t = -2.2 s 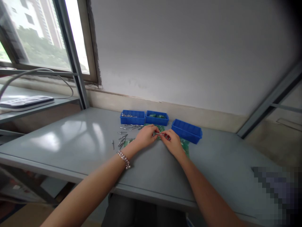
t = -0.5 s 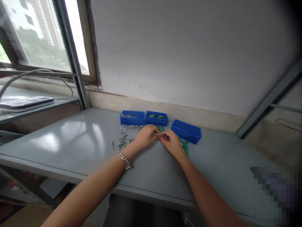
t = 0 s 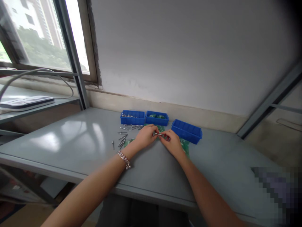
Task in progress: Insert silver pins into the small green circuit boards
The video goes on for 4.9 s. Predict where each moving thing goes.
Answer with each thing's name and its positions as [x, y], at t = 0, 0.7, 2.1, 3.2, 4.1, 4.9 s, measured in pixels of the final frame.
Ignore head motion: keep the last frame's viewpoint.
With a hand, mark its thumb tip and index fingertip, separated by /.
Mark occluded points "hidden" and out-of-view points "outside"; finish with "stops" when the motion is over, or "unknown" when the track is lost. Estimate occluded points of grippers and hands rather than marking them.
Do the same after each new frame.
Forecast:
right hand: [160, 136]/[160, 135] [161, 136]/[160, 135] [161, 135]/[160, 135] [161, 136]/[160, 135] [207, 138]/[210, 137] [182, 130]/[182, 127]

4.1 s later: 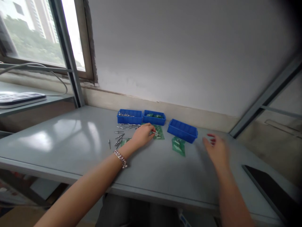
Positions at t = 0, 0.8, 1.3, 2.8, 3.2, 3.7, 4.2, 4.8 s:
right hand: [201, 138]/[204, 136] [178, 129]/[178, 126] [155, 132]/[156, 130] [157, 133]/[155, 132] stops

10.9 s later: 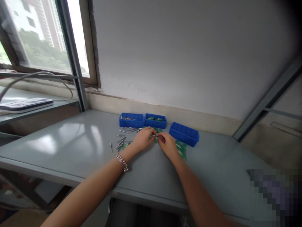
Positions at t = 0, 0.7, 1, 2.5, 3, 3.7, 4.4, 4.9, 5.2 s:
silver metal pin: [157, 136] [156, 135] [156, 136] [139, 121] [120, 117] [122, 120] [120, 119] [122, 119] hidden
left hand: [154, 137]/[155, 136] [154, 137]/[155, 135] [154, 137]/[155, 135] [141, 122]/[141, 121] [121, 114]/[120, 114] [123, 118]/[123, 117] [120, 116]/[119, 116] [121, 118]/[121, 118] [133, 119]/[133, 118]
right hand: [159, 139]/[157, 137] [157, 138]/[157, 136] [157, 137]/[156, 137] [161, 135]/[162, 129] [162, 136]/[161, 130] [161, 136]/[160, 132] [161, 137]/[159, 133] stops

